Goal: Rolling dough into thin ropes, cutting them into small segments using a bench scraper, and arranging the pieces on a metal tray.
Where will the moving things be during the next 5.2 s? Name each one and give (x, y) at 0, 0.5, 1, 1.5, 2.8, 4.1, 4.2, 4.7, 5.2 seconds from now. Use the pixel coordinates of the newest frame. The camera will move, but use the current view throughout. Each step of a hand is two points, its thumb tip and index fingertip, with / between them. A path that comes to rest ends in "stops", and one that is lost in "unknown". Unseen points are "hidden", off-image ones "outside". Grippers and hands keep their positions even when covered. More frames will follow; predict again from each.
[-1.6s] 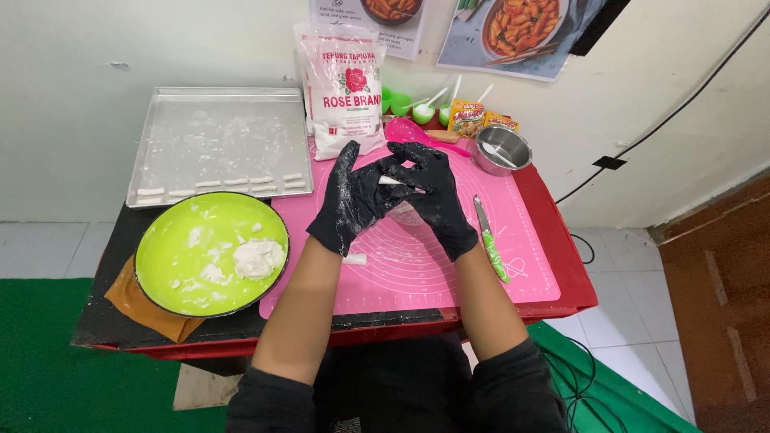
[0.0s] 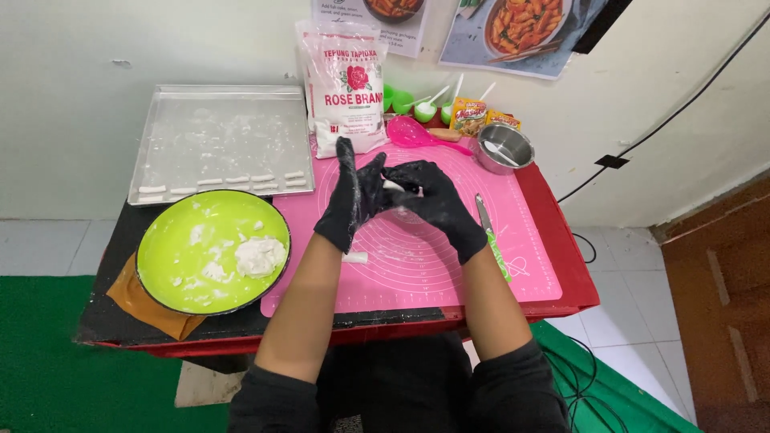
lime green bowl with dough: (213, 253) (213, 253) (213, 253) (213, 253) (232, 288) stops
small white dough segment: (396, 186) (396, 182) (409, 172) (391, 163) hidden hidden hidden hidden hidden
left hand: (340, 140)/(387, 150) (342, 143)/(387, 155) (356, 193)/(378, 172) (187, 253)/(147, 235) (155, 307)/(141, 280) (151, 302)/(142, 277) stops
right hand: (385, 196)/(388, 175) (390, 186)/(392, 178) (410, 166)/(408, 157) (391, 163)/(383, 161) (199, 168)/(194, 162) (219, 198)/(189, 176) (220, 195)/(191, 177) (213, 191)/(188, 173) (211, 185)/(185, 174)

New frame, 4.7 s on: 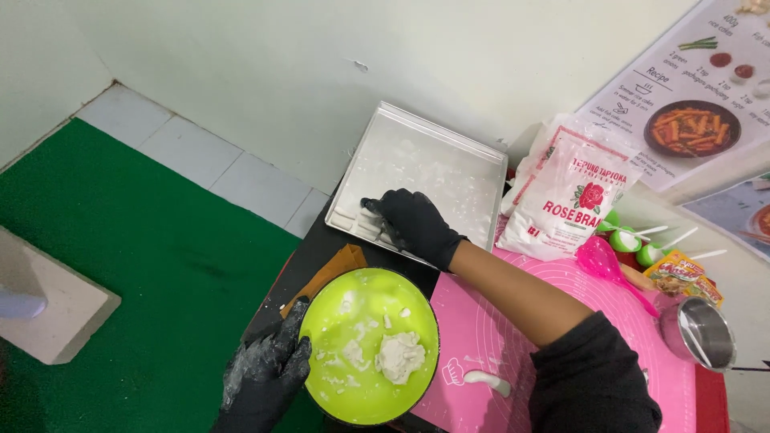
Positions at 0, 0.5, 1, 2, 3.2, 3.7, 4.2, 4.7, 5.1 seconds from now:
right hand: (382, 230)/(371, 205) (382, 221)/(365, 201) (394, 222)/(367, 204) (385, 223)/(367, 205) (389, 226)/(376, 208) (362, 216)/(369, 220) (362, 205)/(363, 208) (360, 215)/(368, 211) (365, 215)/(369, 208)

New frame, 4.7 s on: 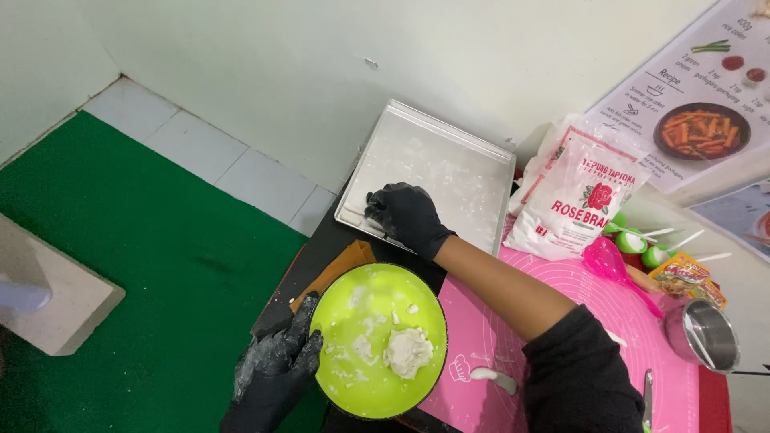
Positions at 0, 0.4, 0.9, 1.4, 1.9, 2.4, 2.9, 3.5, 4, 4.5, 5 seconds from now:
right hand: (368, 212)/(376, 208) (372, 212)/(377, 206) (375, 205)/(380, 207) (376, 210)/(379, 209) (376, 209)/(377, 206) (388, 209)/(385, 203) (373, 205)/(388, 197) (370, 199)/(388, 152) (378, 198)/(392, 152) (371, 200)/(384, 148) (366, 199)/(377, 148)

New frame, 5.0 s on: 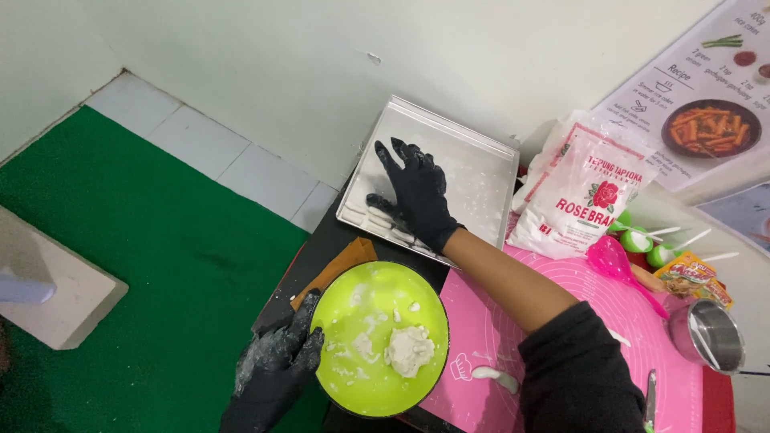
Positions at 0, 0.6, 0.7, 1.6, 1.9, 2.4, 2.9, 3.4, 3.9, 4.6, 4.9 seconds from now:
green-handled knife: (651, 401) (651, 401) (651, 401) (651, 401) (651, 401) (651, 401) (651, 401) (651, 401) (651, 401) (651, 401) outside
lime green bowl with dough: (379, 338) (379, 338) (379, 338) (378, 339) (379, 339) (379, 340) (379, 339) (381, 341) (390, 342) (404, 347) (404, 347)
left hand: (320, 336)/(316, 309) (322, 335)/(317, 294) (323, 334)/(318, 297) (322, 334)/(318, 295) (323, 334)/(318, 297) (321, 335)/(317, 297) (322, 335)/(318, 298) (321, 333)/(317, 296) (312, 326)/(315, 300) (265, 252)/(282, 227) (313, 186)/(325, 175)
right hand: (368, 197)/(380, 145) (373, 214)/(380, 205) (371, 215)/(381, 205) (373, 211)/(383, 207) (374, 208)/(386, 206) (394, 211)/(374, 202) (387, 211)/(385, 211) (405, 209)/(388, 193) (611, 293)/(603, 265) outside (643, 432)/(666, 428)

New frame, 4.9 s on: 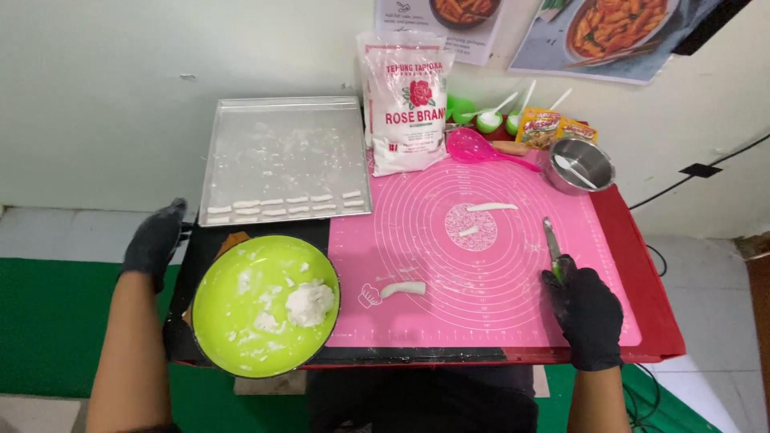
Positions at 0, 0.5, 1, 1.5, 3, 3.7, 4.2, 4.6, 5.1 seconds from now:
square metal tray: (286, 158) (290, 161) (262, 156) (193, 141) (392, 198) (448, 229) stops
green-handled knife: (555, 255) (564, 250) (554, 239) (420, 223) (445, 306) (425, 311) (426, 316) (425, 327) (427, 333)
left hand: (177, 220)/(186, 205) (213, 180)/(213, 192) (185, 190)/(185, 177) (147, 203)/(148, 197) (327, 271)/(334, 261) (350, 289)/(350, 266) stops
right hand: (546, 278)/(564, 264) (561, 264)/(571, 260) (558, 247)/(565, 233) (444, 238)/(440, 211) (474, 288)/(453, 272) (458, 306)/(431, 291) (461, 317)/(438, 301) (462, 316)/(435, 302) (476, 329)/(444, 310)

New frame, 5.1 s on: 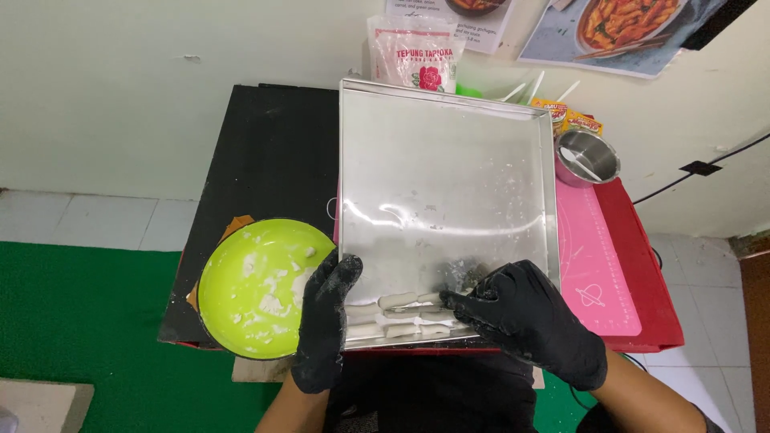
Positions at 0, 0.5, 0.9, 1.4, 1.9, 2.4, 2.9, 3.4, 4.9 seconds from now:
square metal tray: (448, 214) (445, 214) (443, 215) (442, 213) (452, 206) (453, 200) (456, 199) (451, 199) (452, 205)
green-handled knife: (438, 307) (436, 302) (434, 302) (453, 295) (490, 279) (507, 267) (499, 276) (443, 304) (437, 304)
right hand: (479, 313)/(449, 293) (479, 302)/(444, 288) (476, 304)/(441, 287) (471, 296)/(451, 281) (517, 284)/(501, 267) (540, 271)/(525, 253) (509, 285)/(499, 268) (474, 300)/(451, 285) (468, 297)/(439, 283)

